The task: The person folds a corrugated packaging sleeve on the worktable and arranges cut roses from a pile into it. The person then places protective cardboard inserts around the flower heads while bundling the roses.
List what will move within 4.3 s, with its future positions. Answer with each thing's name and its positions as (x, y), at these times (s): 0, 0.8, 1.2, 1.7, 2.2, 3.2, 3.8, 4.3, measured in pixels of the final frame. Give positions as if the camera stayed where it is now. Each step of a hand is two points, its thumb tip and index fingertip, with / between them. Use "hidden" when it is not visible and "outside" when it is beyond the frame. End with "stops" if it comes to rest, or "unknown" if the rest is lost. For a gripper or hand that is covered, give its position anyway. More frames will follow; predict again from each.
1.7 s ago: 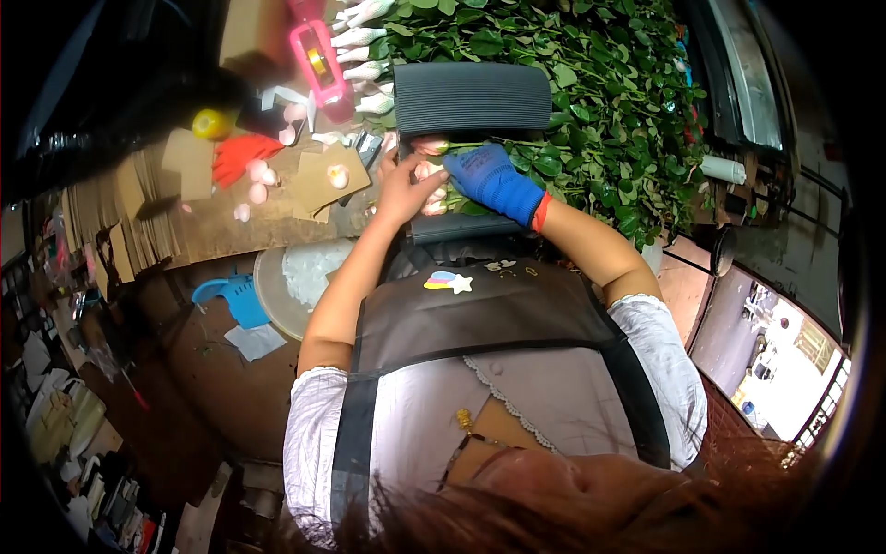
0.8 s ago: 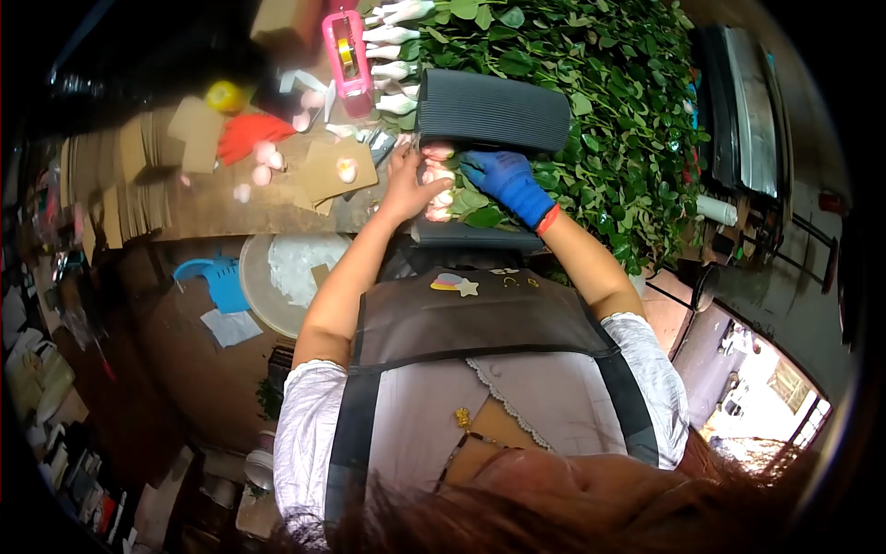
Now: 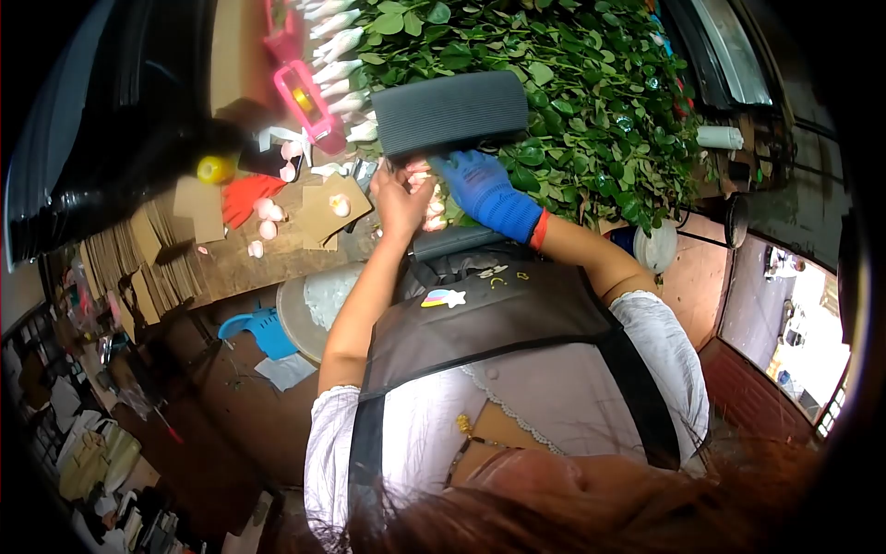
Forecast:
dark gray corrugated sleeve: (451, 127) (451, 121) (460, 130) (456, 186) (469, 184) (463, 149) (471, 165) (460, 161)
bunch of pink roses: (451, 197) (479, 189) (482, 199) hidden hidden hidden hidden hidden
brown cardboard insert: (336, 206) (336, 206) (336, 206) (336, 206) (336, 206) (299, 201) (295, 185) (381, 204)
pale pink rose petal: (339, 205) (339, 205) (339, 205) (339, 205) (339, 205) hidden hidden (420, 194)
left hand: (431, 183)/(413, 176) (433, 179)/(412, 170) (426, 187)/(418, 173) (398, 198)/(387, 191) (464, 213)/(469, 165) (465, 198)/(464, 159) (465, 212)/(459, 164) (465, 210)/(461, 167)
right hand: (453, 180)/(437, 159) (526, 89)/(513, 77) (552, 147)/(534, 133) (490, 204)/(470, 164) (489, 249)/(465, 217) (313, 192)/(311, 181) (317, 172)/(319, 161) (406, 215)/(411, 193)

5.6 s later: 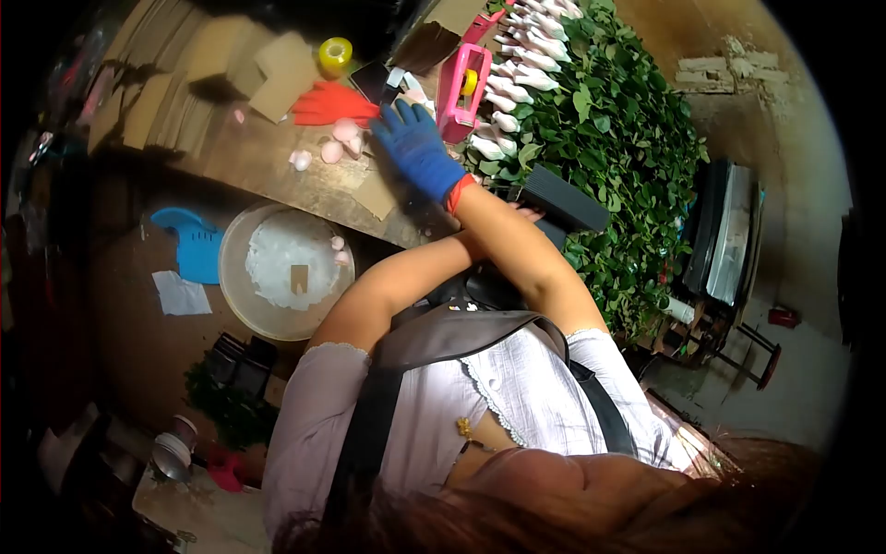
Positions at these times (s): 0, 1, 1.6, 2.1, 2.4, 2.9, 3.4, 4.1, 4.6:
dark gray corrugated sleeve: (551, 215) (518, 255) (535, 260) (546, 266) (543, 265) (557, 269) (577, 253) (580, 241) (577, 238)
brown cardboard insert: hidden (506, 116) (518, 237) (537, 237) (518, 234) (526, 246) (529, 248) (547, 241) (545, 241)
brown cardboard insert: hidden hidden hidden (510, 244) (402, 160) (394, 147) stops
left hand: (524, 248)/(547, 234) (520, 262)/(540, 231) (516, 237)/(526, 220) (519, 244)/(513, 238) (410, 176)/(388, 162) (515, 265)/(539, 224) (508, 257)/(535, 224) (521, 252)/(534, 241) (518, 248)/(533, 239)
right hand: (386, 140)/(372, 121) (520, 131)/(522, 112) (533, 233)/(525, 232) (534, 233)/(529, 231) (529, 231)/(529, 239) (532, 231)/(537, 228) (527, 284)/(527, 265) (596, 202)/(597, 195) (618, 132)/(622, 123)

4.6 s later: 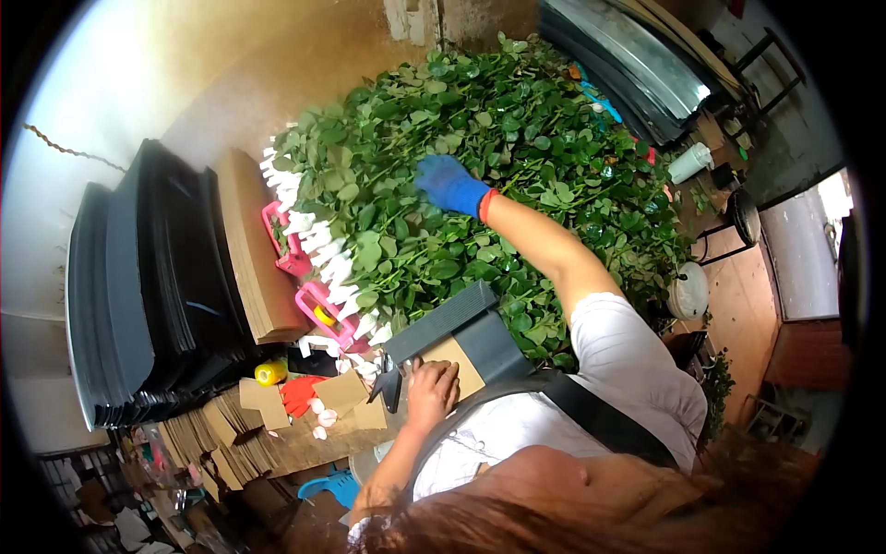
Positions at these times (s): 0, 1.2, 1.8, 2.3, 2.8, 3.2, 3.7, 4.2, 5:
long-stemmed leafy rose: (422, 191) (531, 341) (528, 354) (531, 352) (522, 360) stops
long-stemmed leafy rose: hidden (503, 266) (529, 268) (521, 237) (406, 198) (531, 324) (528, 342) stops
long-stemmed leafy rose: hidden hidden hidden hidden hidden hidden (450, 191) (408, 156) (457, 188)
left hand: (455, 382)/(456, 367) (469, 399)/(455, 368) (467, 400)/(464, 387) (467, 402)/(463, 387) (468, 401)/(462, 386) (466, 400)/(440, 358) (467, 398)/(461, 379) (458, 388)/(457, 377) (458, 388)/(457, 379)
right hand: (425, 189)/(418, 178) (567, 330)/(559, 323) (568, 282)/(560, 269) (568, 235)/(554, 223) (438, 195)/(425, 186) (580, 303)/(560, 306) (473, 199)/(460, 187) (459, 133)/(438, 123) (479, 189)/(472, 181)

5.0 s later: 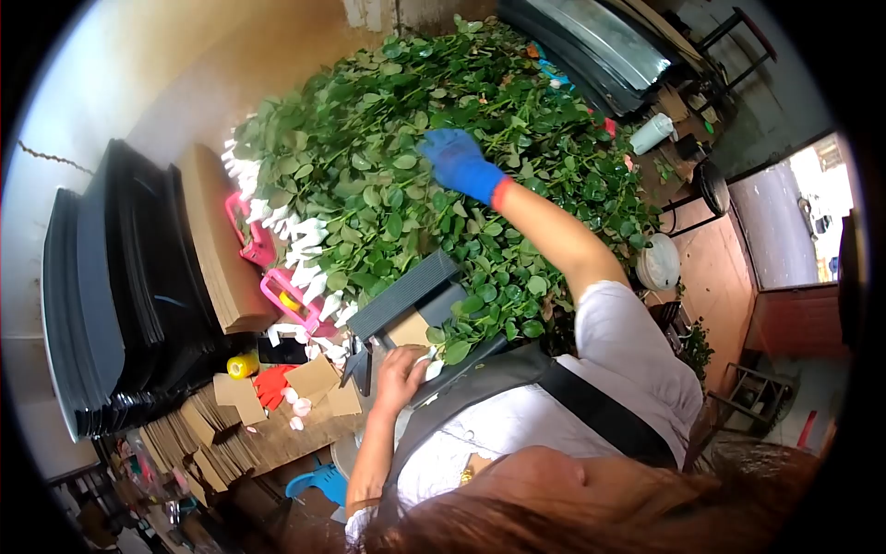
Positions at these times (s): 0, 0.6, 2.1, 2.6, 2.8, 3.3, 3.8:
long-stemmed leafy rose: (413, 163) (397, 172) (478, 295) (480, 298) (484, 301) hidden hidden
long-stemmed leafy rose: hidden hidden hidden (390, 169) (433, 252) (484, 293) (479, 289)
left hand: (427, 362)/(424, 353) (427, 364)/(425, 356) (422, 358)/(408, 346) (418, 351)/(410, 342) (418, 347)/(408, 339) (419, 349)/(399, 329) (418, 347)/(403, 327)
right hand: (435, 163)/(427, 155) (439, 148)/(420, 137) (489, 231)/(492, 224) (416, 165)/(411, 155) (473, 220)/(461, 211) (533, 267)/(526, 261) (419, 157)/(409, 148)

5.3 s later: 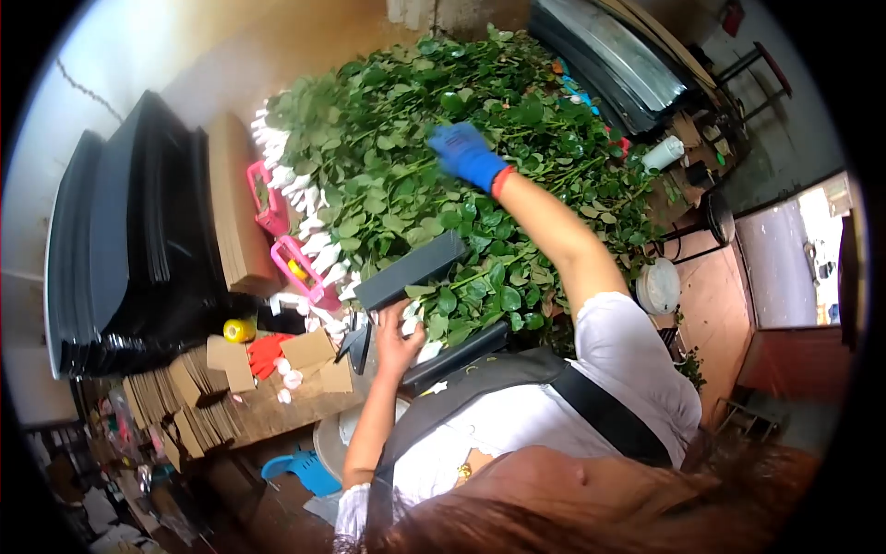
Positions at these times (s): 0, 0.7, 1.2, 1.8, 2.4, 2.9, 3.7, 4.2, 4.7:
long-stemmed leafy rose: (472, 325) (472, 325) (472, 325) (472, 325) (472, 325) (472, 325) (472, 325) (472, 325) (458, 336)
long-stemmed leafy rose: (485, 274) (470, 287) hidden hidden hidden hidden hidden hidden hidden
long-stemmed leafy rose: (422, 159) (387, 176) (485, 263) (450, 275) stops
white bud net: hidden (245, 241) (403, 308) (398, 305) (395, 307) (338, 334) hidden hidden hidden
white bud net: hidden hidden hidden (410, 342) (410, 342) (410, 342) (410, 342) (410, 342) (377, 350)
left hand: (419, 326)/(407, 303) (419, 325)/(405, 301) (419, 327)/(403, 305) (397, 309)/(390, 314) (391, 323)/(381, 330) (348, 341)/(350, 353) (368, 342)/(366, 349) (363, 350)/(364, 357) (370, 350)/(378, 358)
right hand: (443, 159)/(436, 149) (479, 142)/(444, 130) (545, 245)/(525, 234) (428, 298)/(433, 286) (426, 293)/(435, 284) (428, 298)/(435, 284) (430, 312)/(434, 288) (433, 314)/(431, 289) (442, 325)/(443, 319)

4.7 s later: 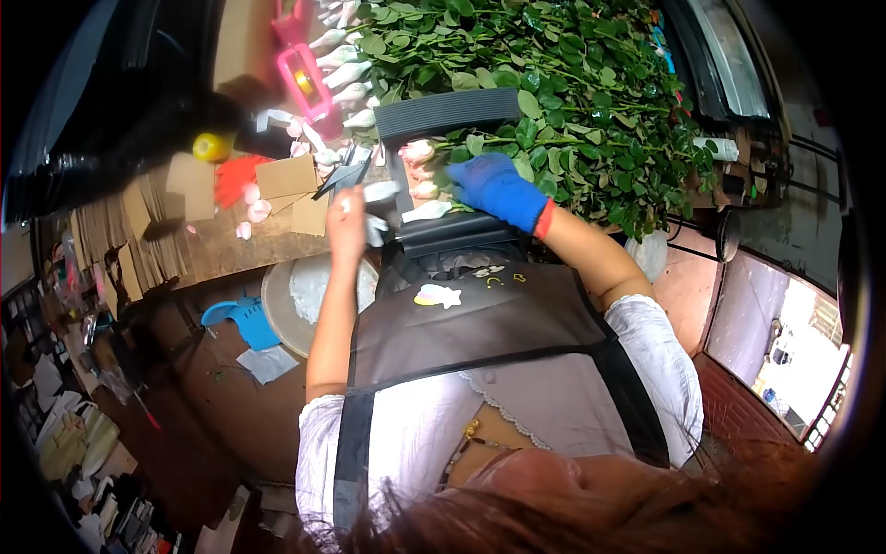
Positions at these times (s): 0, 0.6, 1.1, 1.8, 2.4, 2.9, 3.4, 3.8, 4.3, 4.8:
dark gray corrugated sleeve: (450, 130) (450, 130) (450, 130) (450, 130) (450, 130) (450, 130) (450, 130) (451, 136) (464, 219) (448, 164)
long-stemmed leafy rose: (468, 206) (452, 207) (444, 208) (437, 209) (455, 208) (455, 208) (455, 208) (455, 208) (455, 208) hidden
long-stemmed leafy rose: (457, 188) (445, 189) (440, 188) (436, 190) (443, 192) (461, 192) (461, 192) (461, 192) (461, 192) hidden
white bud net: (428, 211) (394, 215) hidden hidden hidden hidden hidden hidden hidden hidden
left hand: (365, 191)/(370, 203) (378, 219)/(372, 227) (428, 213)/(391, 171) (430, 203)/(417, 184) (429, 187)/(418, 173) (430, 174)/(412, 155) (429, 171)/(411, 163) (429, 170)/(410, 159) (426, 171)/(408, 158) (399, 178)/(395, 175)
right hand: (460, 187)/(461, 182) (462, 201)/(462, 201) (452, 204)/(452, 199) (444, 179)/(450, 175) (440, 163)/(446, 152) (445, 163)/(447, 162) (435, 167)/(428, 153) (496, 214)/(504, 223) (550, 237)/(535, 228) (466, 183)/(473, 160)

